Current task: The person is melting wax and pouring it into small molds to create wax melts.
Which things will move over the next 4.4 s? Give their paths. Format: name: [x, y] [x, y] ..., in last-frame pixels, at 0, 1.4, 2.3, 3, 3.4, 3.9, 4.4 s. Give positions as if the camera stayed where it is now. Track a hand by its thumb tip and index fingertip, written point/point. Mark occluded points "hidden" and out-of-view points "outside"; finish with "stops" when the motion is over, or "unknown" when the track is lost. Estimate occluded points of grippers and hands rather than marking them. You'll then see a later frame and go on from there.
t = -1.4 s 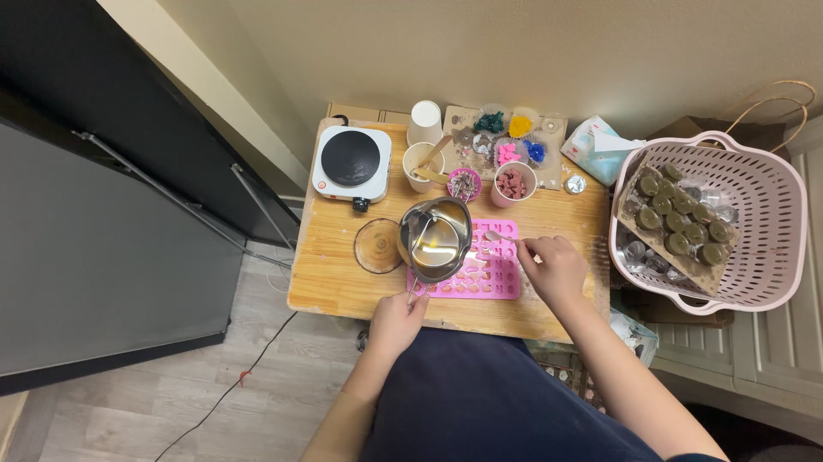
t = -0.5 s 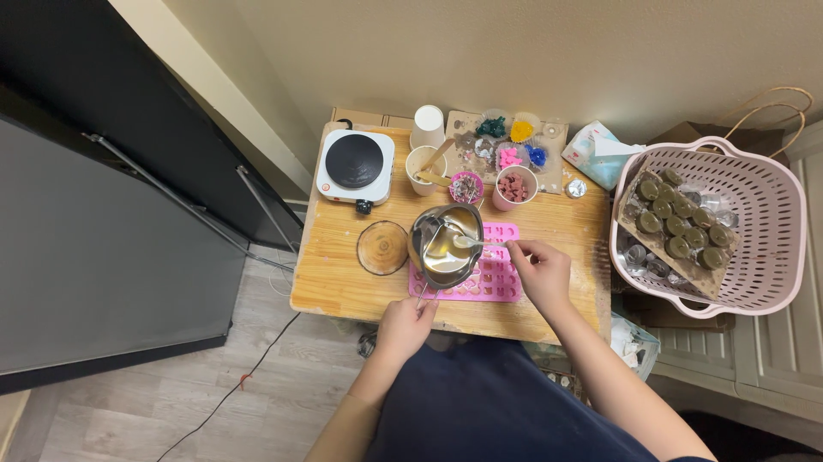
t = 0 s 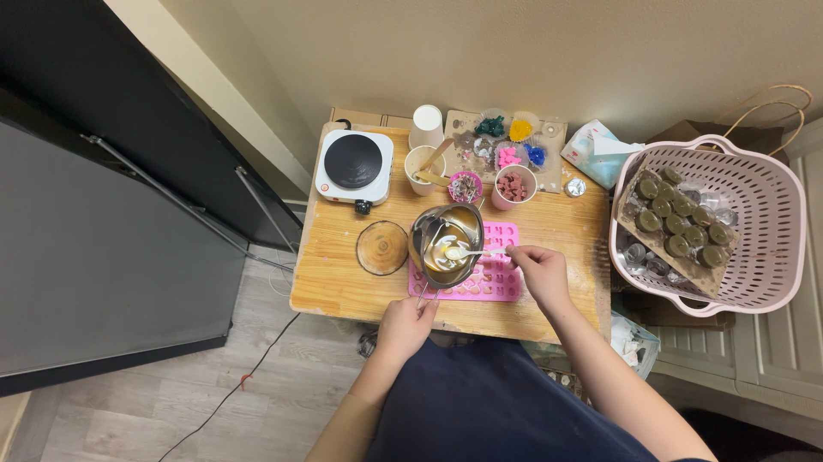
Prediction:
stainless steel melting pot: [446, 245] [426, 243] [427, 243] [432, 244] [445, 244] [455, 247] [454, 246]
small clear plastic spoon: [481, 253] [518, 235] [510, 229] [512, 227] [498, 236] [491, 253] [503, 247]
right hand: [511, 249]/[508, 260] [546, 233]/[543, 242] [525, 229]/[530, 232] [530, 233]/[535, 235] [523, 241]/[526, 243] [520, 251]/[518, 260] [538, 249]/[534, 259]

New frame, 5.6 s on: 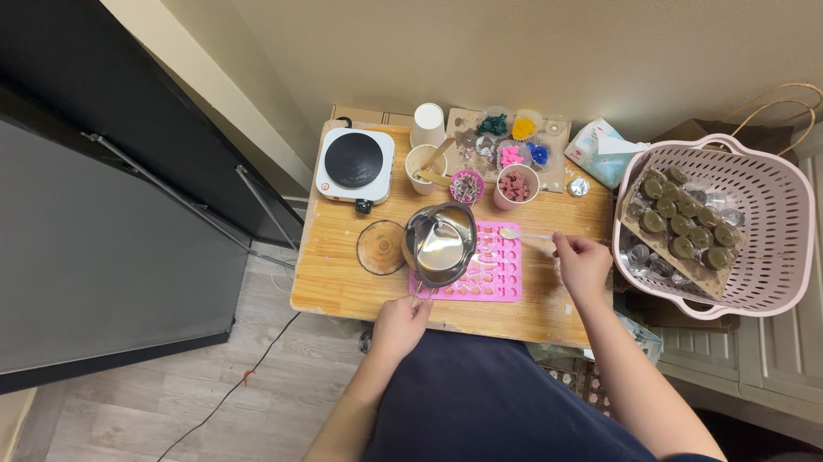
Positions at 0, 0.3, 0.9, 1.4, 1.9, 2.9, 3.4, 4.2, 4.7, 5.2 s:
stainless steel melting pot: [440, 244] [441, 244] [440, 244] [441, 246] [451, 248] [457, 248] [452, 247] [444, 246] stops
small clear plastic spoon: [530, 237] [529, 234] [527, 232] [526, 232] [506, 242] [492, 257] [516, 246] [532, 249] [529, 247] [523, 246]
right hand: [557, 233]/[557, 242] [554, 231]/[555, 238] [544, 230]/[550, 234] [541, 237]/[546, 241] [540, 247]/[539, 246] [525, 257]/[521, 266] [552, 249]/[546, 258] [563, 250]/[560, 258] [554, 244]/[556, 248] [541, 249]/[545, 253]

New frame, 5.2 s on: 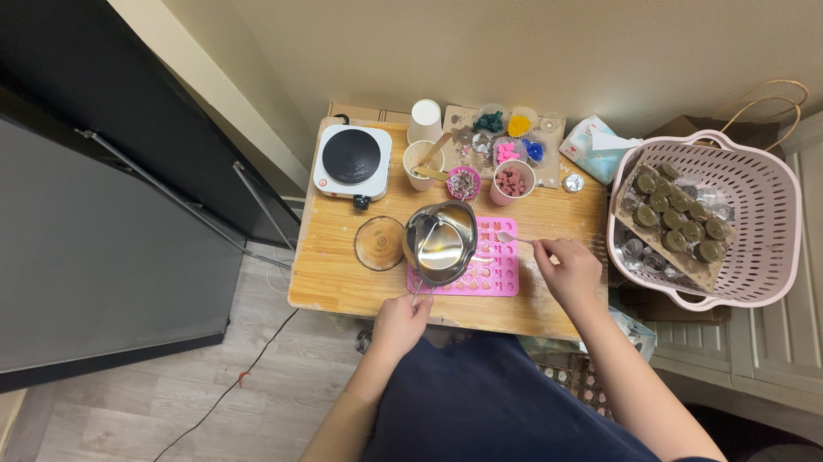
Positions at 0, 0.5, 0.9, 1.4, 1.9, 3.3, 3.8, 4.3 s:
small clear plastic spoon: [518, 240] [518, 237] [498, 241] [488, 259] [498, 255] [523, 252] [516, 253] [519, 247]
right hand: [536, 243]/[539, 247] [540, 243]/[542, 245] [526, 247]/[528, 248] [517, 256]/[515, 267] [534, 256]/[530, 265] [547, 250]/[552, 254] [532, 256]/[535, 260] [537, 255]/[541, 257]

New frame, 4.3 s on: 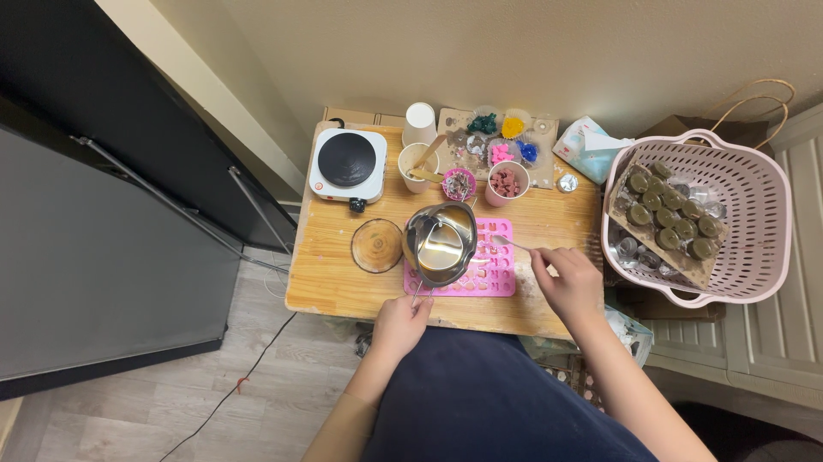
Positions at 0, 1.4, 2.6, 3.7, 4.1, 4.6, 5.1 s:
small clear plastic spoon: [516, 245] [508, 260] [519, 263] [493, 258] [501, 263] [527, 266] [524, 262]
right hand: [534, 253]/[538, 255] [542, 259]/[538, 271] [539, 267]/[543, 269] [520, 262]/[521, 261] [536, 264]/[531, 272] [558, 268]/[556, 273] [554, 263]/[553, 269]

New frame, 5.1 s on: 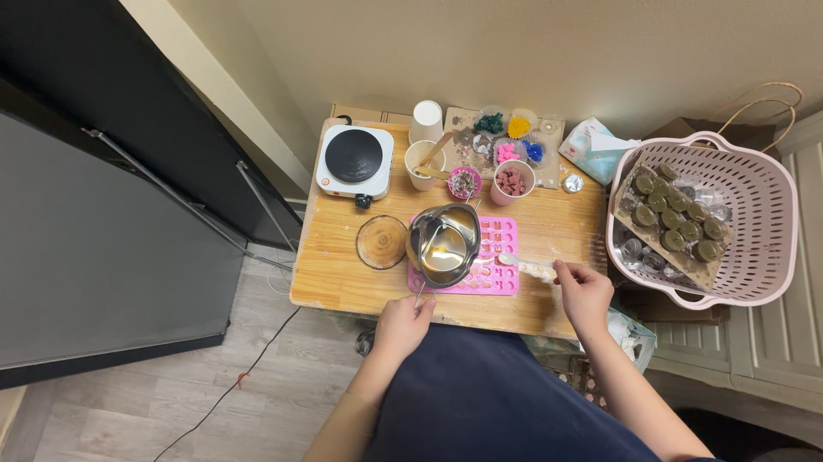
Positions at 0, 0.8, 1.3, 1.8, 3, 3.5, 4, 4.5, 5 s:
stainless steel melting pot: [444, 244] [444, 245] [451, 247] [462, 252] [447, 248] [447, 248] [449, 249] [457, 251] [465, 252]
small clear plastic spoon: [527, 262] [525, 253] [512, 248] [495, 260] [525, 275] [521, 276] [517, 276] [510, 263] [495, 267]
left hand: [434, 298]/[423, 314] [435, 299]/[425, 312] [439, 301]/[431, 313] [448, 305]/[436, 317] [435, 302]/[424, 315] [436, 302]/[424, 315] [437, 302]/[427, 315] [442, 304]/[430, 318] [449, 306]/[438, 317]
right hand: [557, 262]/[557, 268] [548, 258]/[552, 258] [544, 255]/[544, 255] [523, 260]/[522, 261] [560, 279]/[553, 289] [544, 281]/[547, 280] [532, 286]/[537, 287] [535, 273]/[537, 274] [523, 266]/[523, 269]

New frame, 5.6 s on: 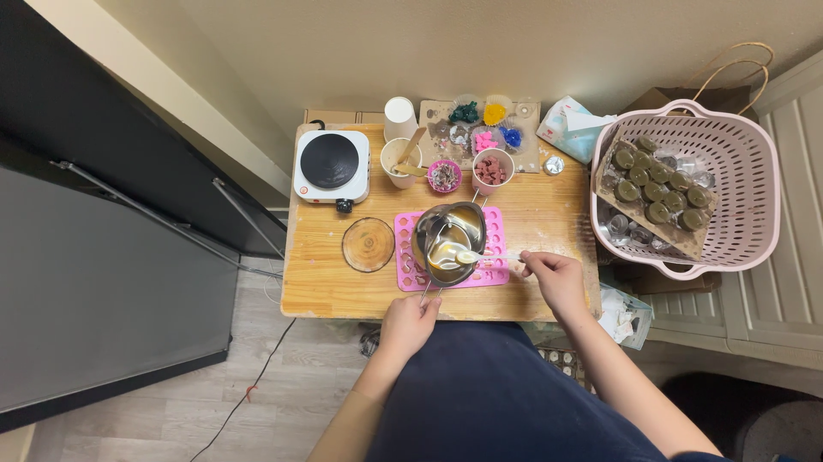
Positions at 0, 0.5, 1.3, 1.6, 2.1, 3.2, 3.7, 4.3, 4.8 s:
small clear plastic spoon: [491, 257] [516, 272] [513, 274] [509, 274] [509, 262] [496, 260] [514, 268] [528, 279] [524, 274]
right hand: [525, 255]/[521, 268] [550, 270]/[547, 282] [532, 276]/[536, 279] [525, 280]/[532, 285] [532, 268]/[535, 269] [528, 259]/[525, 271] [549, 268]/[544, 279] [558, 278]/[556, 284] [549, 276]/[554, 277]

